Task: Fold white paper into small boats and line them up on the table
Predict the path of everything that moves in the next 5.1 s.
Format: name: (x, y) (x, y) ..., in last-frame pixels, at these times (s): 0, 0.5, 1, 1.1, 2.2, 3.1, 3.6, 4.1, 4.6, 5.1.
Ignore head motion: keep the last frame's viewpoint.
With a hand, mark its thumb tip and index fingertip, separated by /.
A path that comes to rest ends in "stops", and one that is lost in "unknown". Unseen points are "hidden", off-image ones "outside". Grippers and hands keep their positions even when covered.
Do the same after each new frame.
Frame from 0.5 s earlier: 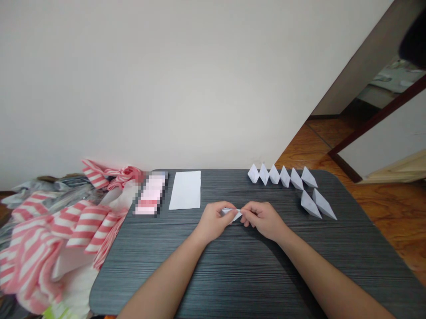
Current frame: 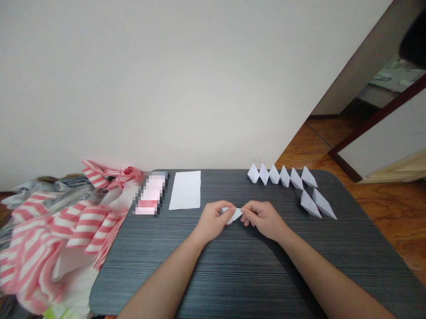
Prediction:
left hand: (235, 209)/(237, 213) (232, 206)/(233, 210) (231, 205)/(233, 210) (231, 206)/(233, 211) (234, 209)/(236, 213) (228, 204)/(229, 209) (232, 208)/(235, 207) (234, 210)/(237, 213) (239, 216)/(242, 211) (238, 214)/(237, 214)
right hand: (243, 211)/(243, 219) (245, 208)/(245, 217) (246, 207)/(246, 216) (246, 208)/(246, 215) (242, 212)/(242, 220) (250, 204)/(248, 213) (247, 209)/(250, 218) (246, 210)/(240, 207) (246, 207)/(240, 206) (245, 208)/(245, 213)

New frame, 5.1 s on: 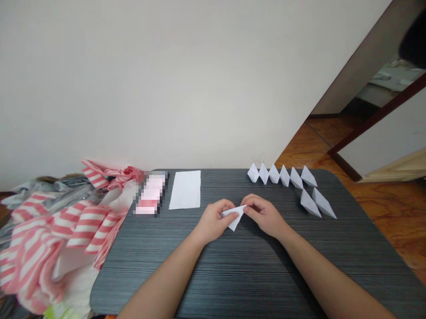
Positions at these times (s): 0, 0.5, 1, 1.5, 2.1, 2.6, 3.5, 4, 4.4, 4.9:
partly folded white paper boat: (236, 215) (242, 221) (237, 213) (237, 212) (237, 207) (237, 208) (235, 212) (234, 211) (235, 213) (237, 211)
left hand: (238, 214)/(237, 213) (238, 216)/(237, 214) (236, 211)/(235, 214) (236, 212)/(235, 216) (230, 205)/(234, 211) (229, 203)/(234, 212) (234, 210)/(232, 209) (233, 208)/(229, 211) (235, 212)/(233, 216) (238, 216)/(237, 202)
right hand: (245, 208)/(245, 212) (243, 208)/(246, 213) (240, 213)/(241, 218) (242, 209)/(243, 218) (245, 205)/(245, 213) (246, 204)/(245, 213) (246, 210)/(241, 204) (243, 217)/(240, 215) (243, 212)/(243, 217) (246, 206)/(245, 209)

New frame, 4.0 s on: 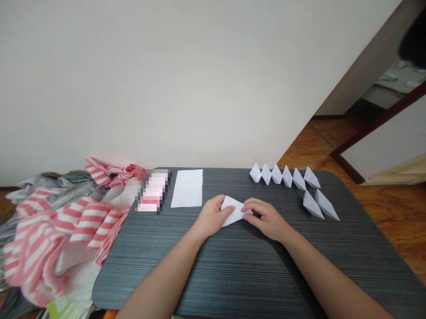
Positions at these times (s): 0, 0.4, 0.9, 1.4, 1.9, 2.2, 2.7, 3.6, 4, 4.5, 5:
left hand: (235, 207)/(231, 210) (237, 211)/(235, 215) (240, 215)/(239, 201) (238, 213)/(239, 208) (237, 213)/(237, 211) (238, 214)/(238, 211) (238, 216)/(239, 212) (229, 207)/(229, 198) (190, 187)/(176, 178) (192, 187)/(183, 178) (234, 213)/(234, 204)
right hand: (245, 217)/(242, 215) (246, 211)/(245, 216) (248, 206)/(247, 209) (248, 207)/(247, 207) (243, 216)/(242, 211) (243, 213)/(247, 222) (242, 217)/(245, 221) (241, 212)/(246, 218) (241, 212)/(246, 218) stops

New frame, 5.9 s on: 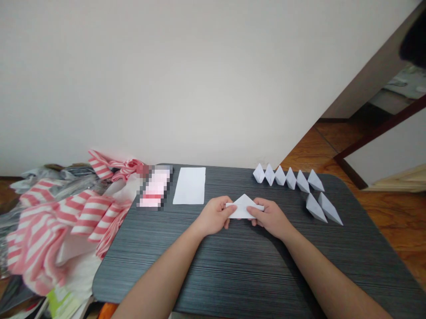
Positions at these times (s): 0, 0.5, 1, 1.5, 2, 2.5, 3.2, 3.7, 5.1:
left hand: (237, 207)/(234, 214) (238, 206)/(237, 213) (241, 213)/(241, 217) (238, 210)/(238, 214) (237, 206)/(237, 212) (233, 201)/(235, 206) (231, 201)/(233, 192) (232, 200)/(233, 202) (235, 204)/(234, 207)
right hand: (248, 209)/(251, 216) (248, 209)/(252, 215) (244, 215)/(247, 220) (248, 209)/(249, 221) (251, 204)/(252, 217) (254, 200)/(254, 212) (256, 208)/(246, 201) (259, 201)/(250, 199) (250, 207)/(246, 198)

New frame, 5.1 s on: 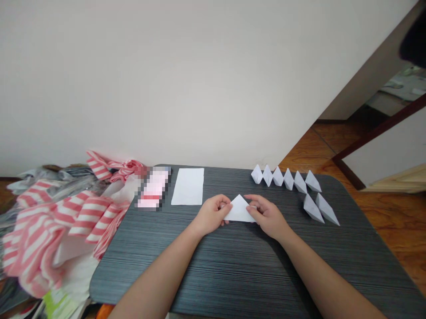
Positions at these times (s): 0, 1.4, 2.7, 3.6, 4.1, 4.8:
partly folded white paper boat: (239, 210) (233, 209) (233, 211) (237, 201) (238, 200) (236, 204)
left hand: (233, 205)/(232, 207) (233, 207)/(232, 207) (234, 210)/(233, 209) (237, 214)/(238, 211) (232, 205)/(235, 209) (237, 211)/(235, 196)
right hand: (248, 208)/(244, 199) (248, 216)/(237, 212) (247, 217)/(242, 213) (251, 205)/(250, 215) (252, 205)/(249, 208) (249, 206)/(245, 200)

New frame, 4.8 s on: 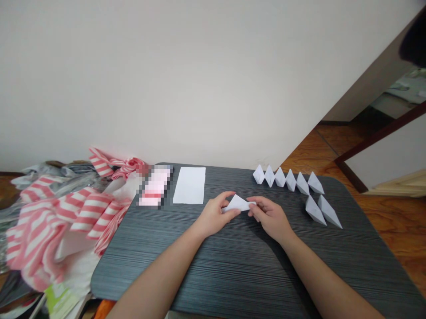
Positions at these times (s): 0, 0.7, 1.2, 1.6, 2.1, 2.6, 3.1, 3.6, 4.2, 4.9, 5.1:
left hand: (238, 211)/(237, 196) (234, 205)/(235, 210) (233, 203)/(235, 208) (232, 200)/(234, 204) (234, 205)/(235, 206) (233, 207)/(234, 205) (232, 206)/(233, 204) (234, 208)/(235, 210) stops
right hand: (251, 206)/(247, 200) (253, 205)/(251, 205) (253, 207)/(251, 206) (254, 208)/(251, 213) (255, 209)/(251, 214) (252, 210)/(251, 210) (252, 210)/(250, 209) (252, 207)/(251, 208) (252, 206)/(249, 199) (250, 206)/(249, 216) (253, 202)/(249, 214)

